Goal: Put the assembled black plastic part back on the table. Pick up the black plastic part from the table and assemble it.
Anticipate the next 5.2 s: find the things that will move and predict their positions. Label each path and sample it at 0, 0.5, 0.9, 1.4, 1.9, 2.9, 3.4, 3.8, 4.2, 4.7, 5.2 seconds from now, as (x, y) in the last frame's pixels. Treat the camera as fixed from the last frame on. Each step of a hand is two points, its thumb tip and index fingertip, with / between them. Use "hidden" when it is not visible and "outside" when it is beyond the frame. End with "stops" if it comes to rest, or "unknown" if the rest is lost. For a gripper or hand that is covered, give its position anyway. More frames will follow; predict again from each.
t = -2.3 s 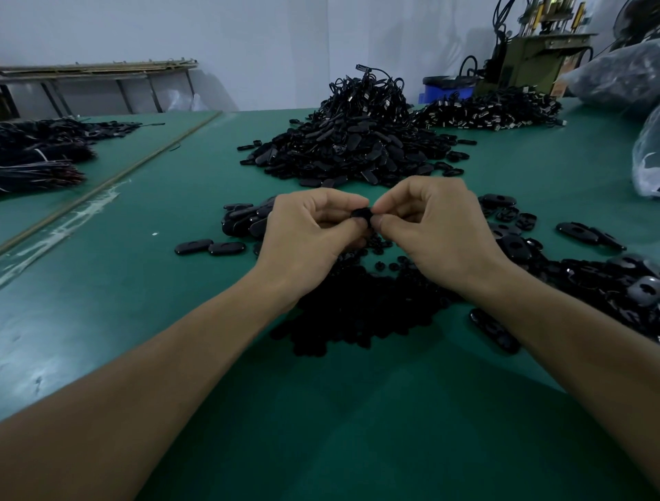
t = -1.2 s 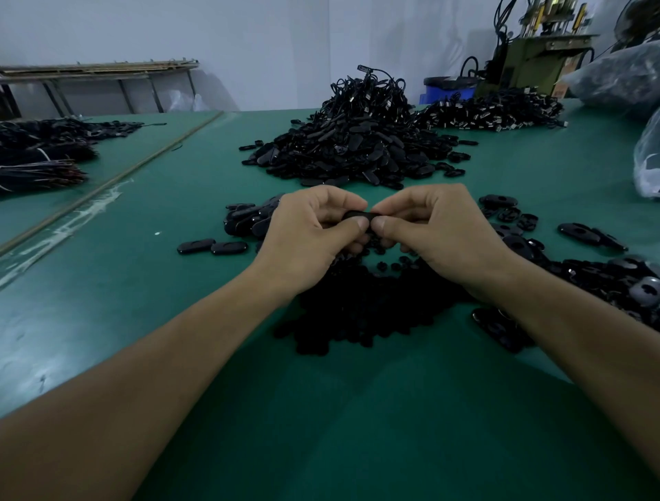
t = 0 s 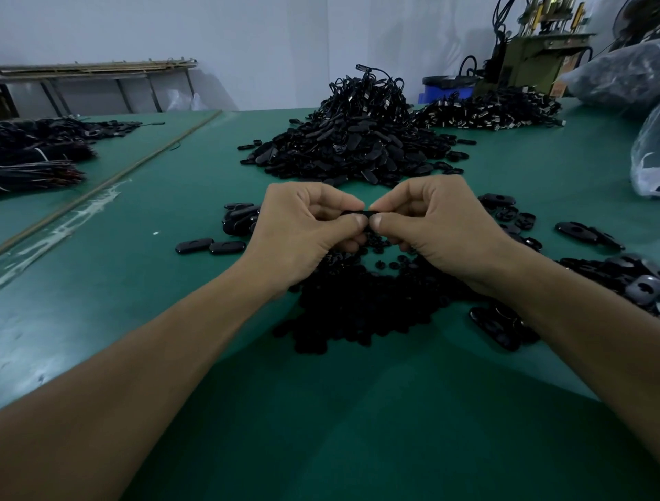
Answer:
black oval plastic part: (364, 214) (363, 216) (319, 201) (274, 208) hidden hidden hidden hidden hidden hidden hidden
black oval plastic part: hidden hidden hidden hidden (373, 229) (351, 218) (343, 210) (338, 210) (351, 218) (353, 210) (362, 212)
left hand: (360, 225)/(357, 216) (356, 227)/(357, 216) (313, 203)/(317, 192) (286, 203)/(278, 196) (353, 208)/(357, 208) (342, 215)/(344, 208) (351, 210)/(353, 193) (349, 218)/(336, 203) (343, 206)/(342, 206) (345, 208)/(346, 201) (356, 212)/(359, 205)
right hand: (369, 220)/(372, 217) (370, 222)/(370, 219) (399, 220)/(394, 208) (436, 227)/(417, 226) (372, 229)/(373, 204) (370, 243)/(372, 241) (382, 229)/(378, 236) (376, 222)/(363, 219) (372, 216)/(365, 211) (374, 205)/(373, 199) (370, 211)/(373, 207)

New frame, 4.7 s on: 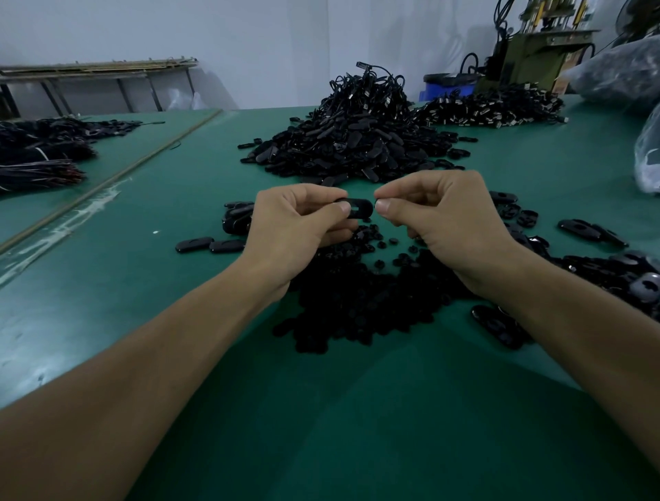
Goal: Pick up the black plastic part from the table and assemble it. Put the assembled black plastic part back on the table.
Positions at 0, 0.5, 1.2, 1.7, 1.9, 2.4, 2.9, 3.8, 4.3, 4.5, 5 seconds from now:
black oval plastic part: (354, 208) (362, 210) (368, 211) (371, 211) (365, 215) (361, 211) (366, 214) (311, 196) (270, 207) hidden hidden
left hand: (345, 206)/(346, 199) (356, 210)/(359, 203) (360, 215)/(366, 208) (361, 214)/(366, 208) (362, 222)/(366, 213) (357, 218)/(354, 211) (365, 225)/(362, 214) (308, 204)/(311, 196) (283, 199)/(278, 198) (281, 203)/(276, 201) (284, 206)/(279, 205)
right hand: (374, 203)/(374, 197) (371, 209)/(374, 205) (370, 215)/(374, 209) (374, 217)/(377, 212) (371, 221)/(369, 213) (370, 213)/(364, 200) (375, 218)/(378, 214) (413, 224)/(409, 219) (395, 223)/(399, 235) (400, 218)/(409, 217) (390, 218)/(420, 216)

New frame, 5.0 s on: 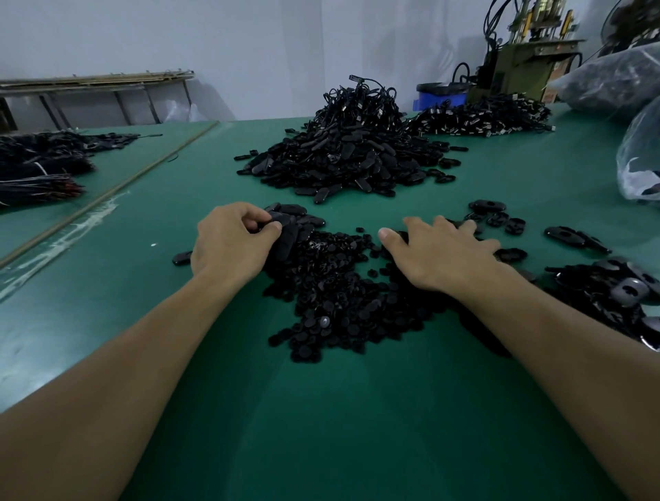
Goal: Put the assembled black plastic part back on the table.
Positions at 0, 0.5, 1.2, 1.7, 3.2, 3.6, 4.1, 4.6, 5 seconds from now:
black oval plastic part: hidden hidden hidden (395, 229) (353, 220) (323, 214) (321, 219) (323, 221) (327, 221)
left hand: (279, 217)/(274, 217) (273, 218)/(270, 212) (300, 223)/(286, 221) (306, 212)/(307, 220) (341, 218)/(348, 210) (313, 215)/(317, 205) (316, 219)/(318, 210) (319, 221)/(319, 211) (323, 224)/(323, 212)
right hand: (382, 228)/(412, 225) (384, 231)/(394, 213) (390, 225)/(379, 225) (401, 227)/(405, 235) (360, 216)/(357, 217) (340, 255)/(335, 248) (343, 250)/(342, 254) (344, 241)/(345, 244) (353, 237)/(345, 220)

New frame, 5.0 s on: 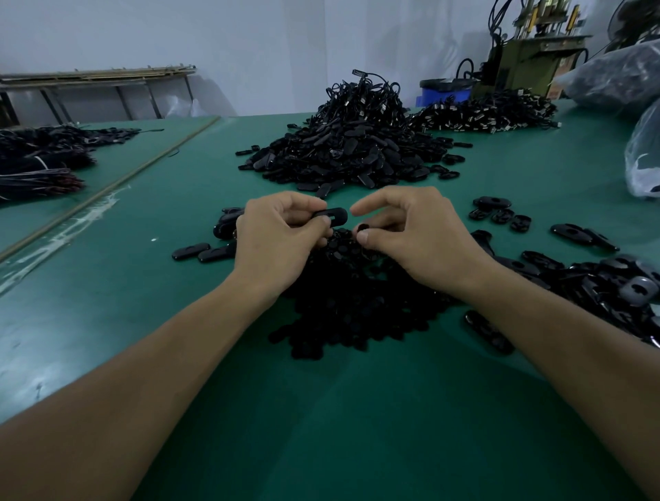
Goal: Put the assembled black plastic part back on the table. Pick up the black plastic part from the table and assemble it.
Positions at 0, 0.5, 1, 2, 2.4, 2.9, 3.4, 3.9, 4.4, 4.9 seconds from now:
black oval plastic part: (329, 217) (348, 217) (350, 217) (341, 216) (346, 219) (352, 222) (356, 218) (356, 215) (287, 204) (264, 216)
left hand: (325, 219)/(325, 208) (347, 226)/(348, 211) (356, 229)/(354, 209) (344, 218)/(344, 208) (349, 228)/(346, 209) (352, 231)/(348, 217) (356, 229)/(355, 215) (350, 222)/(348, 214) (283, 201)/(285, 187) (279, 207)/(282, 205)
right hand: (356, 233)/(348, 216) (360, 212)/(351, 207) (359, 220)/(358, 216) (355, 218)/(338, 206) (356, 218)/(350, 217) (359, 231)/(356, 221) (365, 227)/(362, 218) (361, 221)/(357, 213) (387, 233)/(391, 240) (387, 236)/(395, 237)

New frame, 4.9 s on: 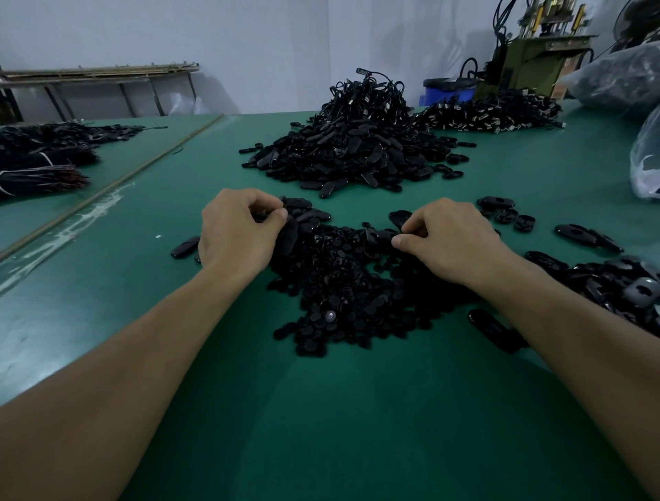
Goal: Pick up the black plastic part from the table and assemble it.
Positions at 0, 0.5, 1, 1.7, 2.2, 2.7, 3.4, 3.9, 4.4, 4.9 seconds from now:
black oval plastic part: hidden (393, 224) (384, 218) (356, 214) (331, 208) (329, 210) (331, 213) (335, 215) (340, 216) (350, 212)
small round black button: hidden hidden hidden hidden hidden hidden hidden (360, 232) (366, 217) hidden
left hand: (283, 205)/(286, 203) (338, 216)/(344, 219) (354, 217)/(354, 209) (339, 209)/(344, 205) (321, 203)/(322, 201) (320, 204)/(323, 202) (325, 207)/(325, 204) (329, 208)/(330, 207) (333, 208)/(334, 207) (337, 205)/(338, 203)
right hand: (390, 235)/(399, 236) (389, 237)/(395, 238) (387, 213)/(390, 214) (369, 211)/(364, 206) (340, 252)/(347, 264) (345, 252)/(335, 255) (347, 238)/(341, 246) (353, 236)/(344, 223) (364, 213)/(349, 200) (365, 213)/(358, 205)

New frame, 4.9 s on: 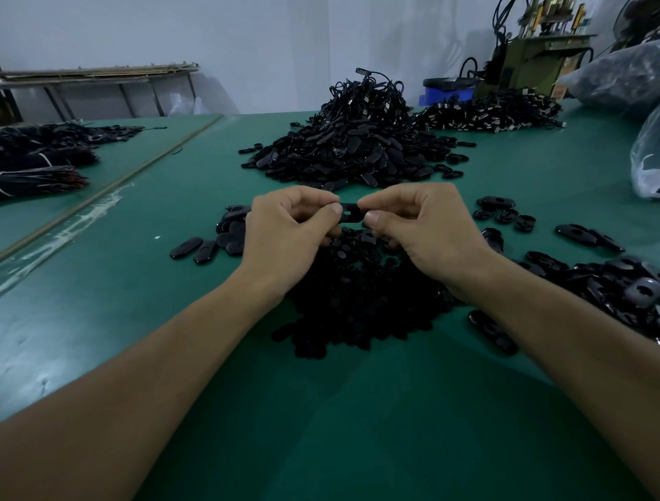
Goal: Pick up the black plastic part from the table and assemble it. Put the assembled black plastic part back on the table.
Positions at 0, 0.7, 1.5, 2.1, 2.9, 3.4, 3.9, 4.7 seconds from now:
black oval plastic part: (350, 213) (356, 214) (352, 222) (350, 216) (357, 219) (343, 219) (261, 211) hidden
left hand: (337, 206)/(338, 204) (349, 214)/(352, 203) (355, 230)/(360, 214) (353, 221)/(359, 209) (359, 232)/(356, 217) (339, 222)/(338, 212) (271, 201)/(276, 204) (351, 218)/(355, 206)
right hand: (364, 214)/(357, 206) (363, 214)/(362, 209) (370, 220)/(362, 217) (362, 219)/(354, 210) (365, 223)/(369, 223) (367, 217)/(360, 210) (362, 243)/(367, 241) (366, 213)/(358, 214)

